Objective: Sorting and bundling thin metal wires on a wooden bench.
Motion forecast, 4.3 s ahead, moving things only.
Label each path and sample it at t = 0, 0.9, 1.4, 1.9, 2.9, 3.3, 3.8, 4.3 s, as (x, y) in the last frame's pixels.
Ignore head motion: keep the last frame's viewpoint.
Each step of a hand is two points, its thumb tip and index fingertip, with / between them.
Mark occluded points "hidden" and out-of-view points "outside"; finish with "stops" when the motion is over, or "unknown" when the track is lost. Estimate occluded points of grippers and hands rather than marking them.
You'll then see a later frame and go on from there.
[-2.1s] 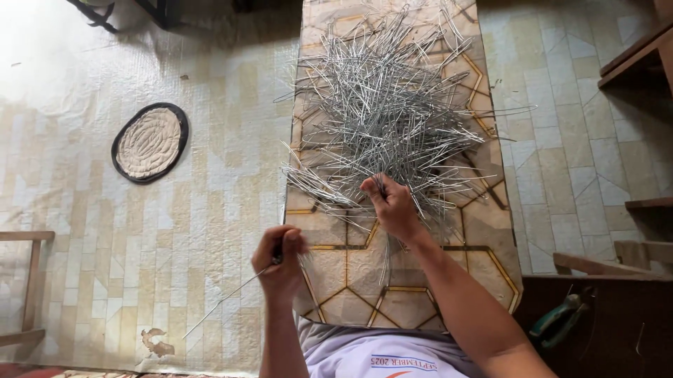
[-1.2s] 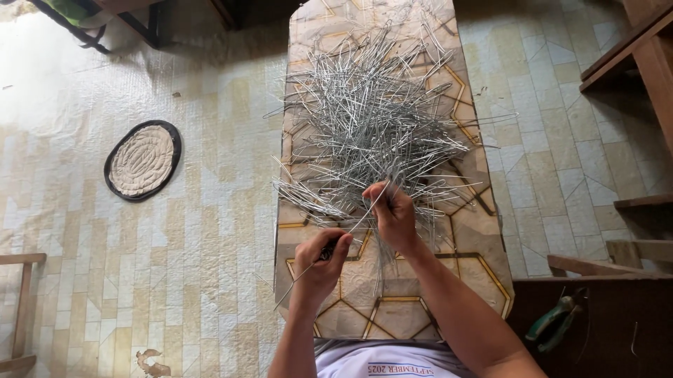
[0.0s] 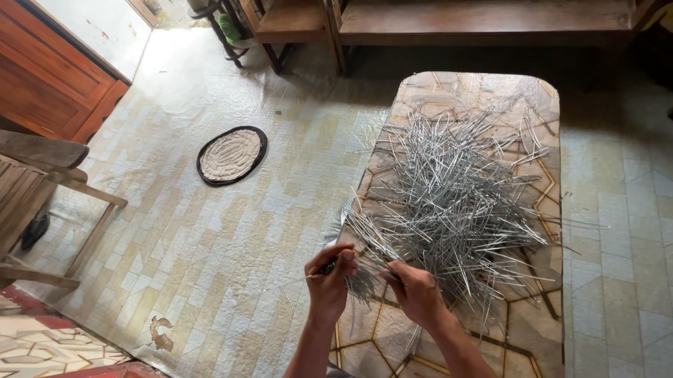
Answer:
thick bundle of aligned silver wires: (349, 275) (354, 278) (349, 276) (307, 278) (370, 268) (375, 273) (367, 268) (351, 269)
small bunch of thin silver wires: (391, 273) (404, 267) (427, 265) (449, 264) (447, 263) (446, 263) (434, 268) (421, 263)
left hand: (350, 255)/(351, 246) (358, 251)/(362, 246) (366, 251)/(369, 248) (316, 255)/(315, 253) (374, 261)/(382, 241) (380, 255)/(390, 249) (369, 249)/(378, 241) (345, 250)/(348, 246)
right hand: (383, 275)/(389, 277) (400, 267)/(395, 269) (429, 249)/(424, 248) (465, 238)/(457, 238) (455, 248)/(453, 238) (447, 248)/(448, 235) (436, 256)/(433, 245) (417, 254)/(412, 246)

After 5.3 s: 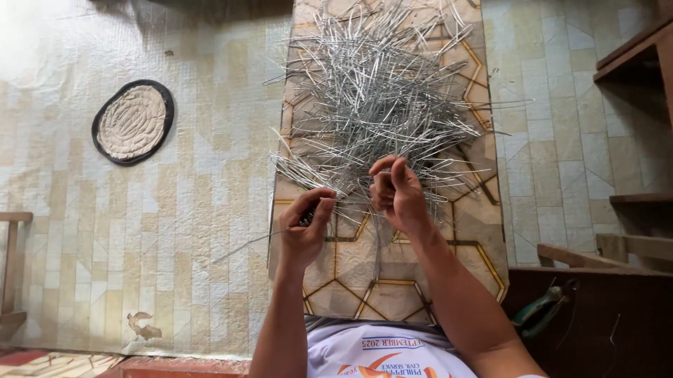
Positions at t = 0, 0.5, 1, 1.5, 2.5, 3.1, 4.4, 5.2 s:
thick bundle of aligned silver wires: (307, 217) (322, 210) (291, 224) (295, 229) (319, 211) (274, 234) (316, 209) (313, 202)
small bunch of thin silver wires: (383, 190) (377, 194) (351, 217) (377, 189) (369, 210) (348, 206) hidden hidden
left hand: (332, 200)/(334, 192) (346, 196)/(349, 193) (279, 197)/(283, 190) (288, 206)/(295, 206) (343, 203)/(344, 188) (281, 222)/(285, 220) (297, 165)/(300, 163) (301, 164)/(306, 160)
right hand: (406, 160)/(374, 169) (399, 167)/(362, 176) (343, 202)/(333, 221) (385, 165)/(367, 170) (365, 193)/(365, 210) (343, 199)/(333, 201) outside (380, 24)/(392, 19)

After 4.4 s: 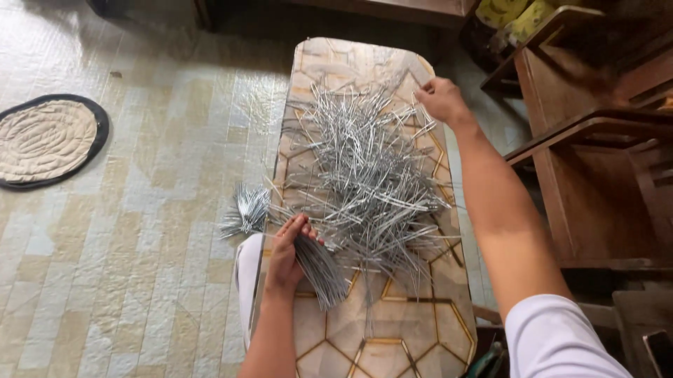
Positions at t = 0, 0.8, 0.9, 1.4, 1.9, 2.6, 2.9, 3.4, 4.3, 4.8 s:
thick bundle of aligned silver wires: (318, 265) (317, 257) (316, 258) (316, 264) (315, 270) (316, 270) (317, 271) (317, 272) (360, 239) (368, 212)
loose bunch of looped silver wires: hidden (371, 117) (374, 117) (403, 59) (475, 76) (404, 200) (465, 175) (449, 192) (454, 179) (446, 168)
left hand: (303, 218)/(306, 217) (305, 217)/(310, 215) (305, 218)/(309, 214) (304, 217)/(308, 215) (302, 219)/(306, 217) (299, 221)/(307, 218) (299, 222)/(307, 219) (300, 222)/(308, 219) (373, 201)/(378, 198) (380, 188)/(385, 186)
right hand: (417, 92)/(420, 97) (367, 105)/(377, 104) (373, 105)/(387, 99) (395, 54)/(398, 59) (452, 81)/(452, 75) (381, 198)/(386, 194) (447, 166)/(443, 166) (435, 180)/(428, 174) (442, 177)/(429, 181) (443, 174)/(421, 176)

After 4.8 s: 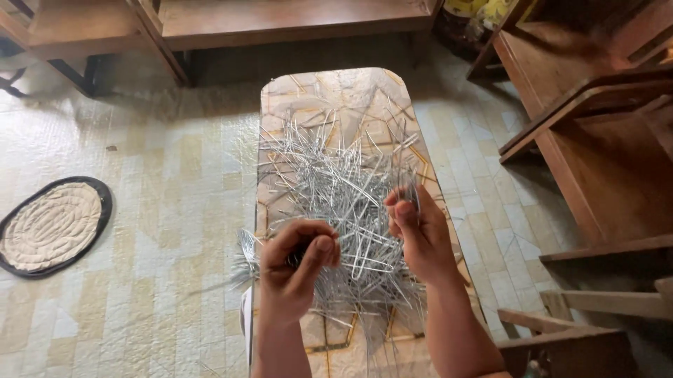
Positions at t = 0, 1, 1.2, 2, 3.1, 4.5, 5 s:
thick bundle of aligned silver wires: (319, 271) (311, 257) (292, 261) (296, 306) (370, 285) (294, 329) (298, 332)
loose bunch of looped silver wires: (407, 195) (392, 220) (364, 234) (406, 205) (442, 268) (364, 221) (393, 202)
left hand: (326, 242)/(335, 236) (308, 234)/(316, 228) (253, 240)/(260, 230) (314, 288)/(309, 284) (364, 263)/(361, 257) (292, 311)/(285, 308) (316, 312)/(316, 311)
right hand: (402, 205)/(386, 206) (376, 213)/(385, 208) (355, 233)/(359, 218) (386, 206)/(388, 205) (449, 276)/(444, 293) (344, 216)/(353, 214) (363, 203)/(374, 204)

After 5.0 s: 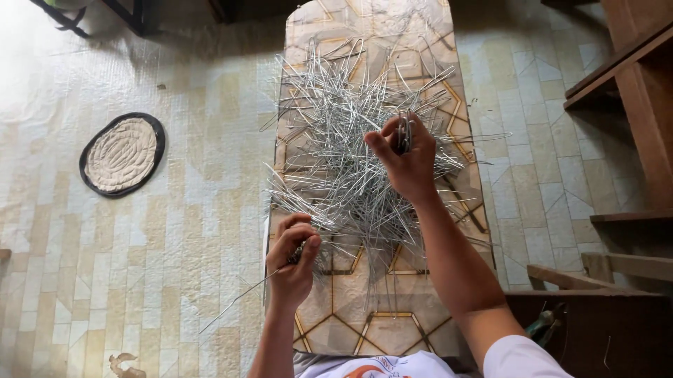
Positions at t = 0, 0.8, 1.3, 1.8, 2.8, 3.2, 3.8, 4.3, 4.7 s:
thick bundle of aligned silver wires: (298, 251) (323, 235) (306, 226) (250, 225) (302, 231) (297, 216) (235, 266) (309, 264) (303, 271)
loose bunch of looped silver wires: (403, 135) (393, 151) (366, 174) (370, 157) (378, 162) (346, 184) (382, 140) (393, 151) (358, 176)
left hand: (315, 236)/(317, 235) (347, 218)/(349, 214) (325, 203)/(330, 196) (224, 250)/(198, 202) (327, 216)/(330, 217) (271, 197)/(261, 169) (219, 250)/(229, 244) (327, 245)/(333, 239) (320, 250)/(328, 246)
right hand: (369, 135)/(383, 137) (357, 151)/(373, 154) (337, 174)/(348, 170) (342, 160)/(352, 161) (344, 170)/(353, 169) (327, 197)/(334, 186) (354, 150)/(367, 149) (404, 135)/(376, 147) (336, 178)/(346, 178)

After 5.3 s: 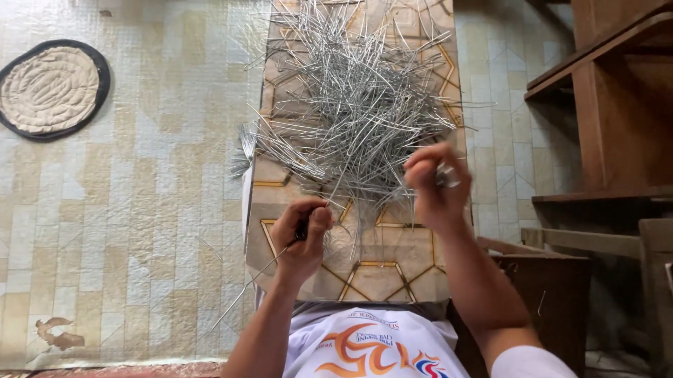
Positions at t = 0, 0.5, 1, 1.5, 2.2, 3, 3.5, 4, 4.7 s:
thick bundle of aligned silver wires: (304, 227) (309, 227) (323, 234) (325, 228) (321, 231) (231, 245) (289, 240) stops
loose bunch of looped silver wires: (440, 175) (453, 190) (457, 146) (433, 135) (396, 167) (370, 191) (423, 191) (382, 201) (514, 199)
left hand: (322, 207)/(329, 203) (331, 215)/(334, 207) (346, 224)/(348, 216) (345, 216)/(351, 210) (346, 215)/(354, 208) (198, 233)/(203, 221) (298, 217)/(302, 212) (306, 218)/(312, 215) (308, 222)/(312, 218)
right hand: (423, 161)/(409, 159) (440, 175)/(423, 173) (491, 102)/(449, 125) (528, 138)/(408, 126) (467, 177)/(362, 160) (391, 197)/(354, 182) (415, 193)/(397, 185) (371, 189)/(363, 200) (540, 199)/(471, 136)

